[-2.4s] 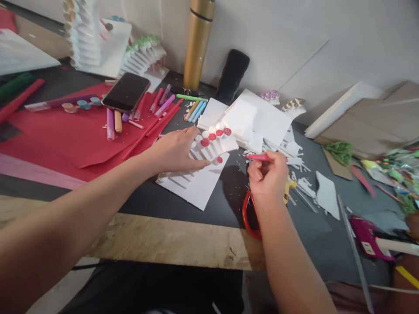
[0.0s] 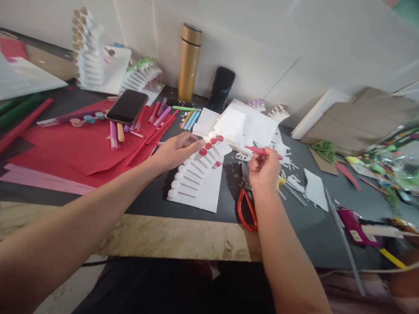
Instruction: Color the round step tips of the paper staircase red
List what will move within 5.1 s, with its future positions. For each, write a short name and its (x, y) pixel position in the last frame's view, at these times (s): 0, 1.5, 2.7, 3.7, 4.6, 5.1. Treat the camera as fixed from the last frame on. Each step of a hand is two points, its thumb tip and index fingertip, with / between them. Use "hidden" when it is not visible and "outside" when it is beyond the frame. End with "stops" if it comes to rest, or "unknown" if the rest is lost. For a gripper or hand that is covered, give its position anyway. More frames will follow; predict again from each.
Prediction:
white paper staircase model: (200, 171) (209, 173) (206, 181) (206, 181) (205, 187) (205, 186)
red felt-tip marker: (263, 152) (263, 154) (282, 121) (253, 130) (241, 137) (241, 137)
left hand: (204, 141)/(198, 145) (208, 141)/(203, 151) (203, 136)/(201, 158) (209, 142)/(214, 143) (210, 147)/(215, 144) (210, 149)/(214, 144)
right hand: (267, 148)/(264, 153) (268, 148)/(263, 156) (290, 111)/(280, 122) (257, 124)/(254, 130) (247, 130)/(239, 138) (245, 132)/(239, 139)

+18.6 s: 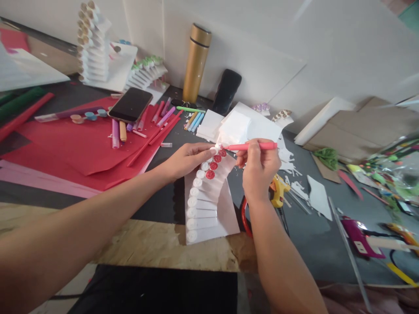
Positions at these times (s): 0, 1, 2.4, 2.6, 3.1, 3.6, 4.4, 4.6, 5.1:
white paper staircase model: (209, 192) (209, 192) (209, 192) (208, 191) (197, 194) (192, 201) (205, 211) (219, 196) (223, 182)
red felt-tip marker: (250, 147) (250, 145) (250, 139) (247, 143) (248, 143) (249, 143) (260, 141) (263, 142) (258, 142)
left hand: (219, 151)/(223, 152) (219, 151)/(223, 152) (218, 156)/(216, 147) (218, 155)/(215, 145) (216, 153)/(217, 153) (227, 187)/(223, 147) (217, 204)/(261, 168) (221, 207)/(276, 186) (230, 193)/(233, 145)
right hand: (253, 140)/(249, 146) (254, 140)/(248, 145) (253, 137)/(247, 130) (242, 140)/(239, 136) (244, 138)/(240, 138) (250, 138)/(244, 137) (261, 136)/(255, 135) (265, 135)/(257, 135) (261, 136)/(253, 136)

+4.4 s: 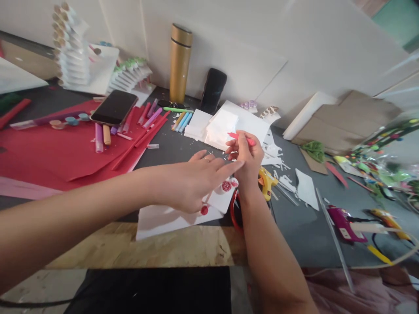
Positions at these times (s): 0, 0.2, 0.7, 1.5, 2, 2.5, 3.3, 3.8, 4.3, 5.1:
white paper staircase model: (190, 209) (202, 194) (205, 180) (198, 177) (196, 178) (200, 182) (199, 168) stops
red felt-tip marker: (242, 139) (246, 139) (241, 139) (243, 132) (226, 144) (229, 146) (271, 136) (253, 150) (260, 171) (245, 174)
left hand: (202, 201)/(242, 165) (204, 204)/(257, 181) (211, 190)/(214, 143) (217, 209)/(216, 159) (216, 208)/(213, 157) (216, 217)/(214, 156) (203, 191)/(212, 148) stops
right hand: (243, 133)/(238, 133) (247, 132)/(241, 133) (243, 133)/(237, 134) (247, 127)/(240, 125) (226, 138)/(221, 140) (227, 139)/(224, 143) (291, 125)/(261, 131) (270, 139)/(249, 149) (268, 155)/(248, 172) (244, 164)/(233, 172)

